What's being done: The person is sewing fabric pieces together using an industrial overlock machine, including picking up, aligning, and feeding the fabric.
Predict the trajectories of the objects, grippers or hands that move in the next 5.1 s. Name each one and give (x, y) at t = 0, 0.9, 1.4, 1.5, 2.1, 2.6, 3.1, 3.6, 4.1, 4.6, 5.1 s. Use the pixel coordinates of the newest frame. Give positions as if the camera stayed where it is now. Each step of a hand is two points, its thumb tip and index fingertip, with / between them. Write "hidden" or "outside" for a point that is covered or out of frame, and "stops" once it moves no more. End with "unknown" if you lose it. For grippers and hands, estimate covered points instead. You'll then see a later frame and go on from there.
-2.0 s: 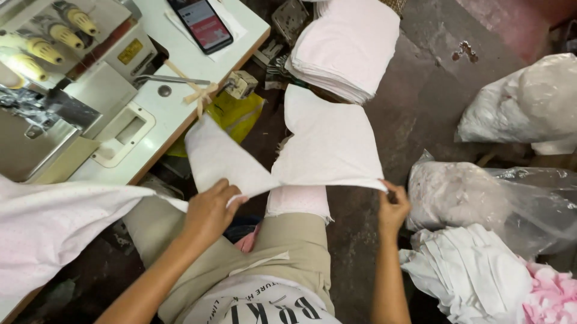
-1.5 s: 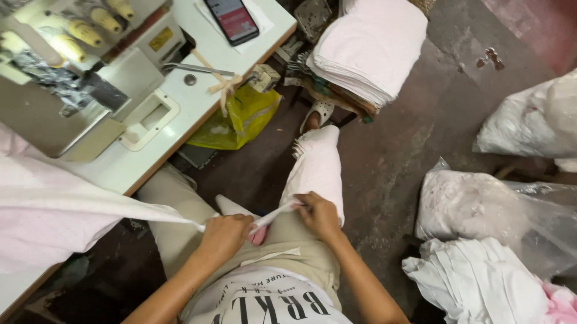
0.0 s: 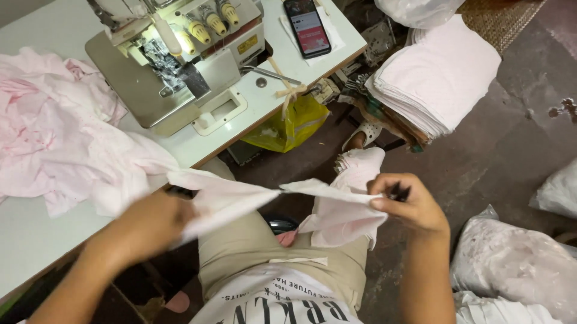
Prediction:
pale pink fabric piece: (338, 212) (421, 223) (373, 189) (356, 193) (356, 193) (356, 193) hidden hidden hidden hidden hidden
pale pink fabric piece: (221, 200) (323, 167) (286, 182) (281, 197) (294, 244) (426, 183) (359, 171) (359, 171) (359, 171) hidden hidden
pale pink fabric piece: (126, 171) (185, 177) (185, 174) (183, 177) (190, 183) (273, 178) (261, 204) (268, 219) (373, 221) (381, 183) (356, 188)
pale pink fabric piece: hidden hidden hidden hidden (137, 108) (137, 108) (164, 157) (157, 163) (234, 174) (265, 199) (273, 212)
pale pink fabric piece: hidden hidden hidden hidden hidden hidden hidden hidden hidden (155, 160) (168, 168)
black thread snips: (397, 191) (541, 225) (408, 248) (400, 247) (336, 249) (530, 245) (398, 245) (310, 233) (465, 204) (410, 245) (331, 216)
left hand: (192, 218)/(178, 234) (300, 157)/(306, 156) (284, 220)/(284, 220) (284, 227)/(284, 225) (305, 263)/(296, 263) (228, 174)/(245, 160) (274, 232)/(276, 225) (284, 247)/(284, 247) (211, 183)/(195, 182) (276, 223)/(270, 225) (278, 238)/(272, 244)
right hand: (371, 205)/(373, 207) (511, 198)/(514, 203) (397, 243)/(403, 242) (393, 241)/(403, 244) (321, 265)/(323, 262) (507, 216)/(507, 216) (392, 235)/(394, 234) (295, 254)/(282, 226) (437, 189)/(441, 190) (396, 235)/(398, 229) (318, 213)/(315, 208)

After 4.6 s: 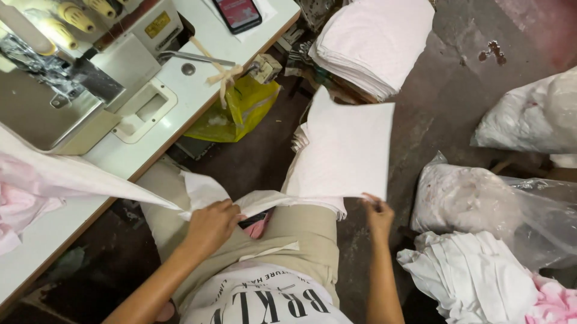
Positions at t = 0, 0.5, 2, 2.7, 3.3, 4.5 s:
pale pink fabric piece: (343, 151) (319, 163) hidden hidden hidden hidden
pale pink fabric piece: (221, 198) (233, 210) (316, 162) (316, 162) (316, 162) hidden
pale pink fabric piece: (77, 178) (95, 186) (230, 215) (234, 198) (350, 247) (318, 165)
pale pink fabric piece: hidden hidden (89, 182) (89, 182) (178, 216) (248, 214)
black thread snips: (377, 206) (297, 196) (330, 210) (304, 190) (466, 261) (350, 204)
left hand: (242, 217)/(236, 219) (246, 233)/(242, 240) (238, 204)/(239, 199) (198, 177)/(191, 150) (166, 247)/(175, 261) (253, 223)/(252, 226)
right hand: (363, 199)/(365, 193) (285, 196)/(281, 192) (318, 205)/(319, 196) (289, 185)/(281, 158) (418, 259)/(407, 243) (342, 199)/(344, 192)

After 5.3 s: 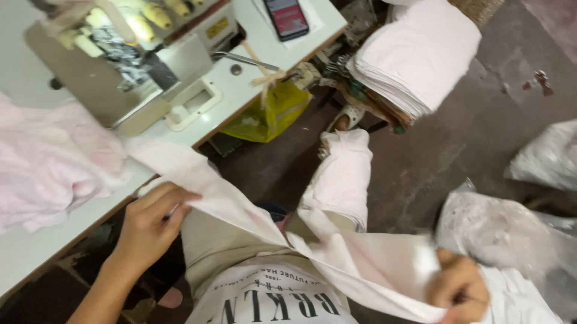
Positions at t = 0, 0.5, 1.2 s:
pale pink fabric piece: (374, 265) (388, 156) (344, 172)
pale pink fabric piece: (207, 193) (281, 187) (256, 206)
pale pink fabric piece: (86, 148) (140, 165) (145, 172)
black thread snips: (460, 295) (479, 220) (322, 209)
left hand: (188, 201)/(198, 200) (270, 176)/(264, 176) (274, 225)/(269, 229)
right hand: (444, 319)/(445, 311) (452, 200)/(464, 198) (312, 206)/(310, 202)

